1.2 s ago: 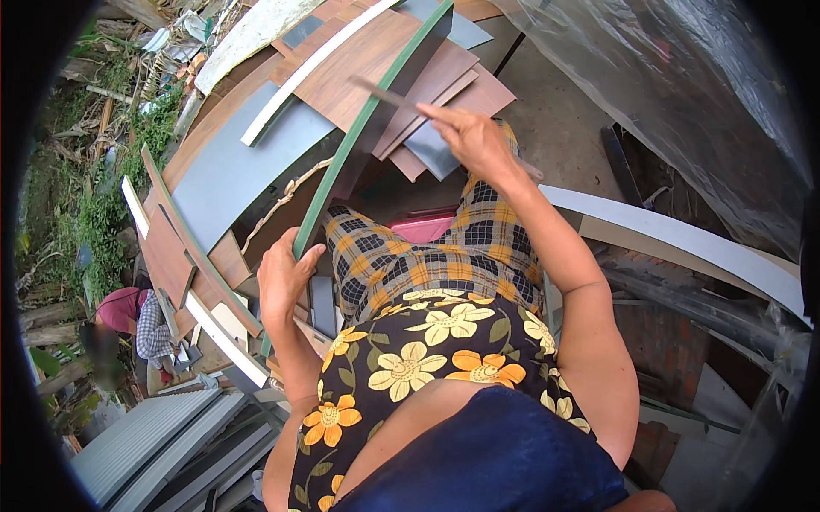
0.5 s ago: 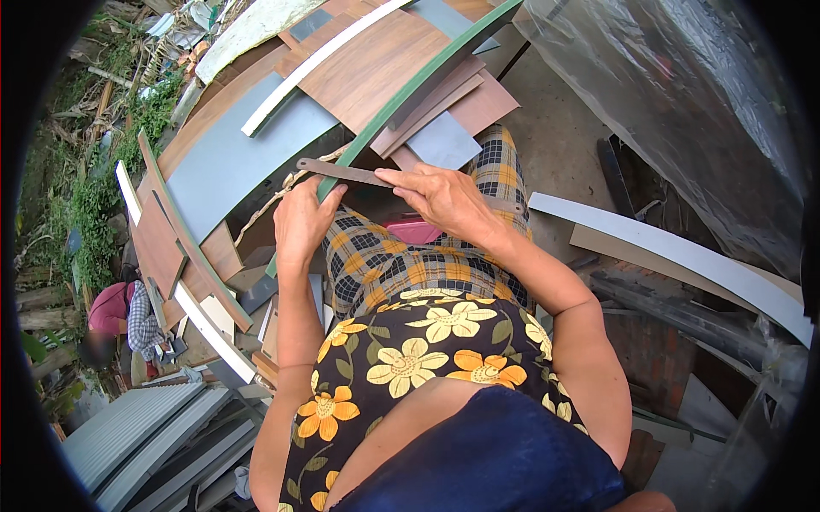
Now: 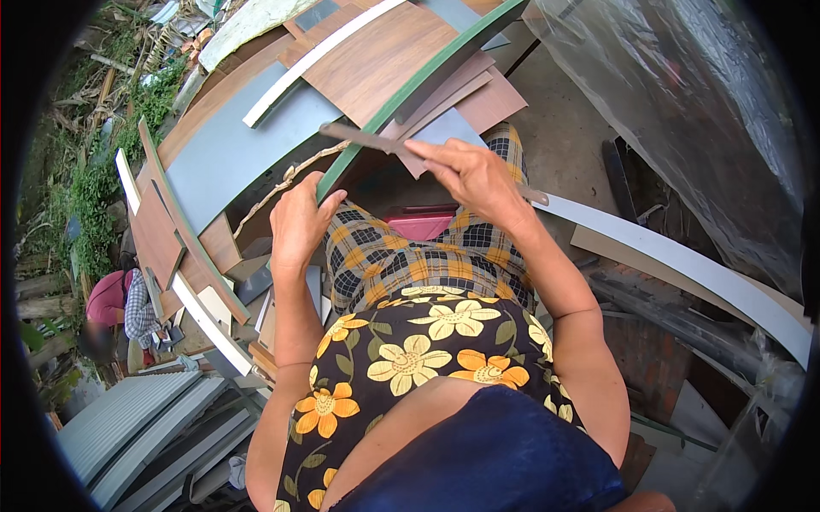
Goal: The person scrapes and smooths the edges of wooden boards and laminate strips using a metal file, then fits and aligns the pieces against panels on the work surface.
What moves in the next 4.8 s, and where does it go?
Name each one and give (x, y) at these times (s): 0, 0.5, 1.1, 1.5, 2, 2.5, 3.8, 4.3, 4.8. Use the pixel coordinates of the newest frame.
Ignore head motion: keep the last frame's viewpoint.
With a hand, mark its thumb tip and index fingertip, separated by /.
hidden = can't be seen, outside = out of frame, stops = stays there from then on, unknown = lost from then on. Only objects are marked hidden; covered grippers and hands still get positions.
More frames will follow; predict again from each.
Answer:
long green-edged grey laminate board: (391, 109) (382, 117) (382, 116) (402, 98) (411, 122) (406, 125) (398, 123) (397, 120) (390, 120)
thin flat metal file blade: (433, 159) (404, 210) (450, 146) (483, 139) (472, 139) (465, 141) (456, 154) (442, 148) (440, 148)
left hand: (341, 192)/(325, 187) (315, 225)/(303, 224) (314, 219)/(297, 209) (330, 224)/(317, 216) (347, 225)/(359, 239) (344, 220)/(363, 237) (365, 209)/(350, 189) (389, 148)/(376, 113) (371, 155)/(371, 129)
right hand: (438, 160)/(422, 137) (400, 213)/(380, 190) (446, 151)/(435, 129) (477, 145)/(468, 125) (477, 146)/(464, 132) (469, 144)/(458, 131) (456, 155)/(449, 146) (445, 151)/(441, 141) (448, 150)/(441, 150)

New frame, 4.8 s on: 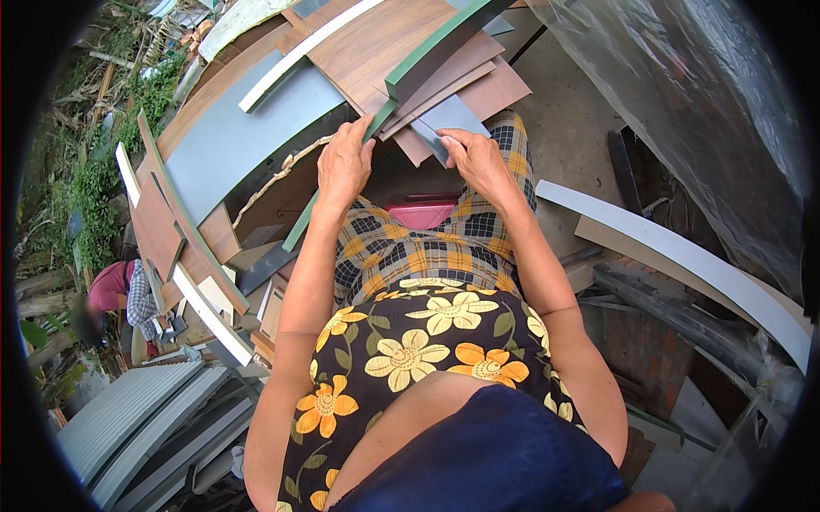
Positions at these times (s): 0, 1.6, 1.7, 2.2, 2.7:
thin flat metal file blade: (439, 136) (429, 152) (427, 154) (391, 116) (410, 138)
left hand: (370, 143)/(369, 117) (372, 132)/(371, 91) (372, 132)/(368, 90) (374, 133)/(367, 107) (374, 132)/(369, 109)
right hand: (447, 137)/(441, 138) (474, 205)/(458, 165) (476, 211)/(453, 170) (451, 167)/(420, 130) (467, 193)/(438, 156)

